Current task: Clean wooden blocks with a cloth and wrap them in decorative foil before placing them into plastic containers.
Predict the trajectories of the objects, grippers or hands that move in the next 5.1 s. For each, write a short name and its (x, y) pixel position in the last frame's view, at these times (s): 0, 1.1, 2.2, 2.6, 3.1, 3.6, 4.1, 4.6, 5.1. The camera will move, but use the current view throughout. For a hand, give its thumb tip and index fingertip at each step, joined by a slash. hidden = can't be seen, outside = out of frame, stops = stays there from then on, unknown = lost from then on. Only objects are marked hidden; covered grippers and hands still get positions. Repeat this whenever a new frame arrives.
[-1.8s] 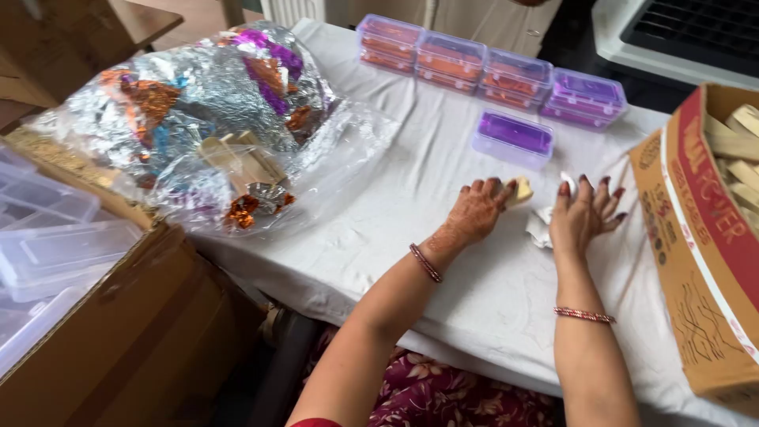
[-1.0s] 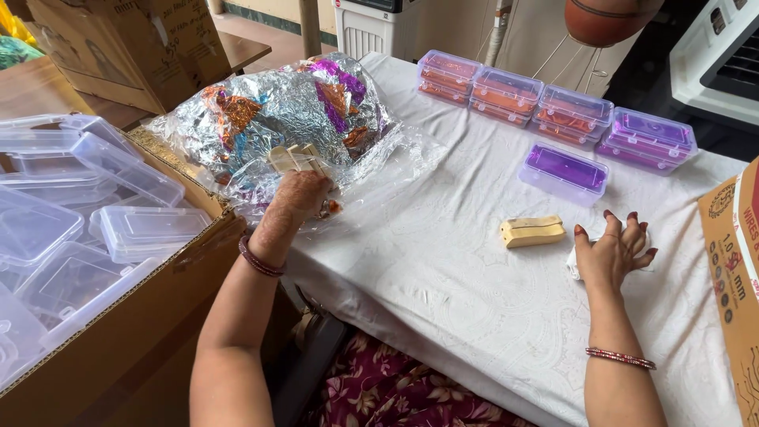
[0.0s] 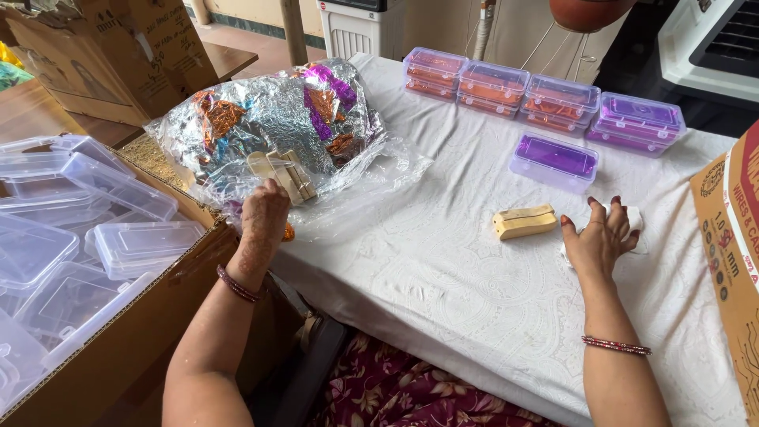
pale wooden block: (524, 222) (524, 222) (524, 222) (524, 222) (537, 230) (592, 198) (531, 238) (529, 238) (527, 233)
white cloth: (617, 228) (633, 234) stops
crumpled orange foil piece: (285, 232) (291, 215) stops
purple and silver foil sheet: hidden (361, 148) (382, 144) (404, 163) (467, 213) (536, 227) (551, 212) (544, 213) (540, 213)
left hand: (270, 204)/(270, 197) (394, 167)/(371, 156) (391, 167)/(386, 154) (407, 184)/(414, 165) (497, 247)/(511, 238) (538, 270)/(553, 267) (531, 248)/(547, 213) (516, 246)/(526, 216) (518, 241)/(526, 212)
right hand: (561, 220)/(591, 204) (557, 219)/(586, 198) (496, 216)/(497, 207) (443, 183)/(435, 168) (542, 247)/(541, 215) (589, 209)/(605, 194) (530, 254)/(539, 229) (552, 269)/(554, 262) (536, 267)/(545, 258)

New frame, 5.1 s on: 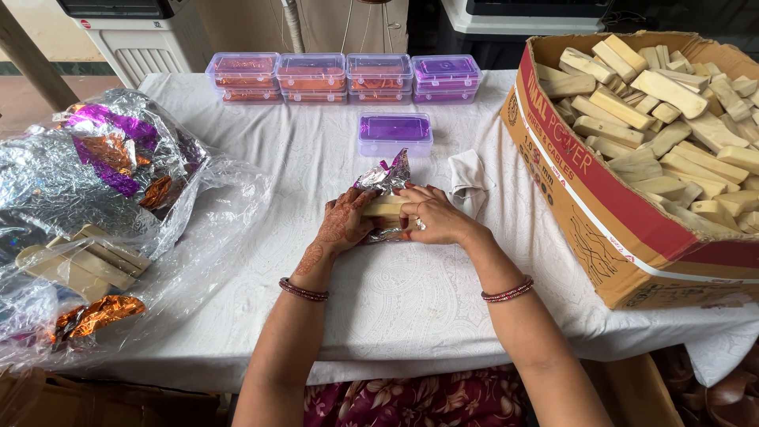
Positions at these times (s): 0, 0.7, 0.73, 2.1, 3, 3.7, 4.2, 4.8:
purple and silver foil sheet: (387, 189) (387, 186) (387, 186) (393, 205) (382, 201) (381, 201) (383, 196) (386, 197)
left hand: (379, 222)/(375, 192) (376, 219)/(366, 202) (376, 217)/(366, 204) (365, 209)/(360, 199) (379, 188)/(363, 179) (380, 198)/(381, 197) (380, 208)/(379, 200) (381, 207)/(377, 194)
right hand: (401, 240)/(407, 228) (409, 221)/(416, 213) (410, 220)/(416, 213) (403, 207)/(414, 204) (387, 231)/(392, 220) (391, 229)/(395, 219) (399, 184)/(386, 192) (370, 170)/(367, 176)

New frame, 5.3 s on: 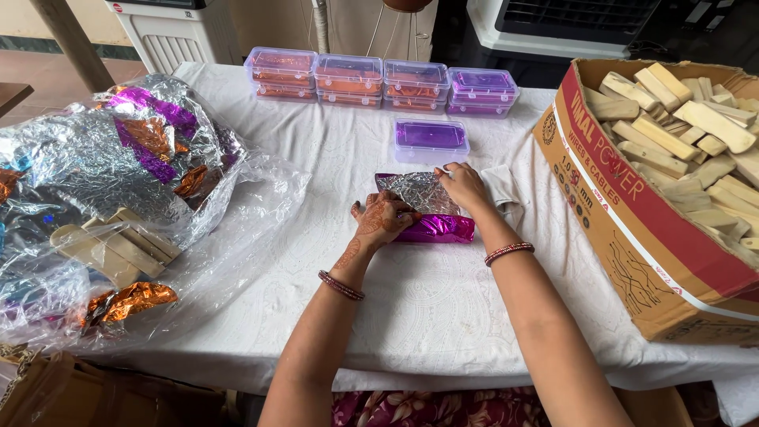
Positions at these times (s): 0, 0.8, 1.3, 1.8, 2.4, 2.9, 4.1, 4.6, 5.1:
purple and silver foil sheet: (425, 208) (421, 211) (422, 202) (424, 204) (423, 204) (427, 211) (417, 230) (426, 228) (427, 231)
left hand: (417, 220)/(411, 212) (410, 220)/(408, 216) (410, 217)/(402, 208) (417, 217)/(405, 210) (408, 222)/(367, 180) (403, 223)/(399, 212) (394, 228)/(399, 220) (395, 227)/(397, 216) (397, 225)/(405, 219)
right hand: (435, 170)/(447, 171) (439, 203)/(464, 192) (448, 190)/(445, 191) (427, 216)/(434, 208) (432, 220)/(435, 204) (436, 219)/(434, 205) (440, 243)/(432, 228) (442, 231)/(441, 223) (443, 229)/(441, 225)

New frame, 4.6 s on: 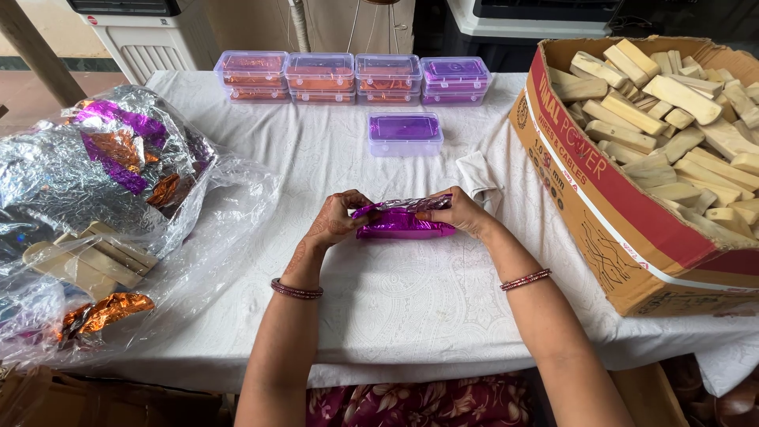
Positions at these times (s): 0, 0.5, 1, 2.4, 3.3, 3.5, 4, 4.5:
purple and silver foil sheet: (402, 219) (402, 222) (399, 220) (406, 229) (388, 219) stops
left hand: (371, 221)/(373, 209) (373, 219)/(381, 212) (368, 213)/(376, 203) (386, 242)/(380, 220) (345, 192)/(336, 213) (354, 212)/(349, 194) (353, 236)/(355, 208) (367, 231)/(357, 211)
right hand: (417, 221)/(416, 213) (417, 219)/(416, 215) (416, 228)/(416, 217) (427, 232)/(446, 222) (407, 221)/(400, 211) stops

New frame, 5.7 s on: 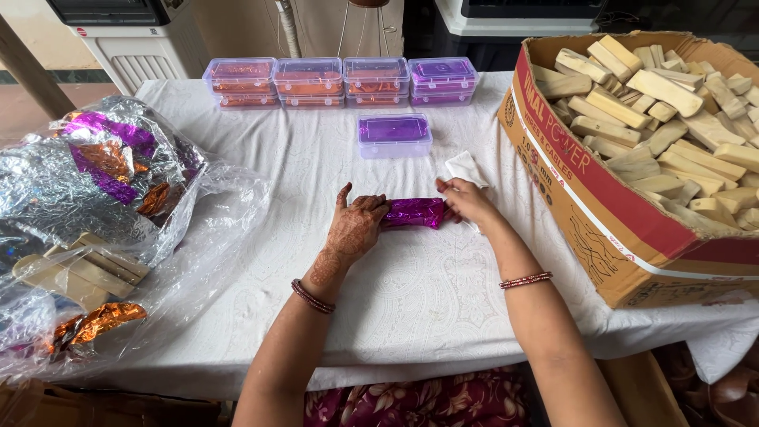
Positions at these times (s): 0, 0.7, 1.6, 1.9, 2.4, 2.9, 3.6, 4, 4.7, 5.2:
purple and silver foil sheet: (410, 213) (401, 211) (394, 214) (392, 214) (393, 213) (394, 212) (392, 208) (391, 210) (393, 204) (395, 200)
left hand: (383, 219)/(388, 204) (382, 220)/(387, 205) (374, 215)/(375, 209) (353, 197)/(344, 187) (359, 211)/(365, 195) (358, 206)/(367, 190) (365, 195)/(379, 177) (358, 217)/(360, 209) (367, 156)/(369, 145) (374, 127)/(373, 111)
right hand: (435, 186)/(441, 195) (402, 213)/(406, 190) (406, 214)/(394, 201) (406, 213)/(394, 206) (402, 212)/(395, 207) (403, 211)/(394, 205) (403, 210)/(392, 202) (403, 210)/(394, 202) (401, 208)/(393, 203) (402, 205)/(399, 201)

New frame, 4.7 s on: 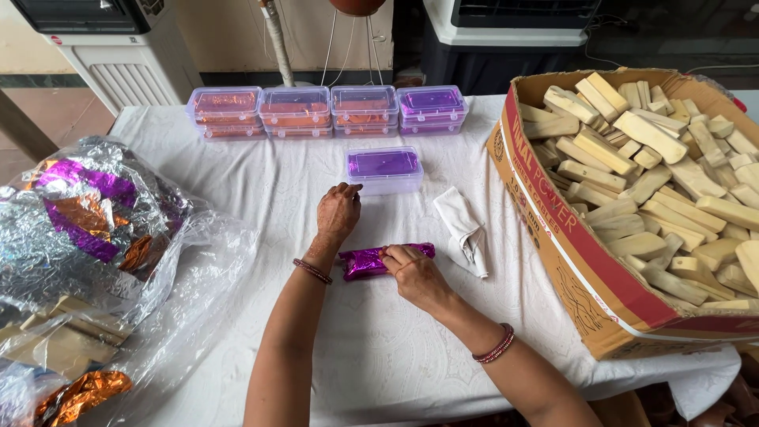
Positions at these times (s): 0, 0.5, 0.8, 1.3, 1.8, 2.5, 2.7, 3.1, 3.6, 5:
purple and silver foil sheet: (384, 259) (385, 254) (387, 256) (391, 221) (381, 171) (383, 172) stops
left hand: (357, 200)/(360, 188) (365, 176)/(363, 158) (368, 184)/(367, 162) (371, 183)/(366, 151) (374, 178)/(357, 141) (374, 182)/(363, 160) (374, 182)/(365, 164) (381, 187)/(368, 165) (380, 194)/(367, 161) (379, 188)/(368, 174)
right hand: (392, 262)/(384, 257) (393, 260)/(390, 256) (388, 270)/(387, 247) (408, 223)/(396, 214) (391, 174)/(383, 160) (385, 178)/(381, 164) (389, 183)/(382, 166) (390, 171)/(383, 164) (389, 177)/(382, 161) (402, 194)/(396, 177)

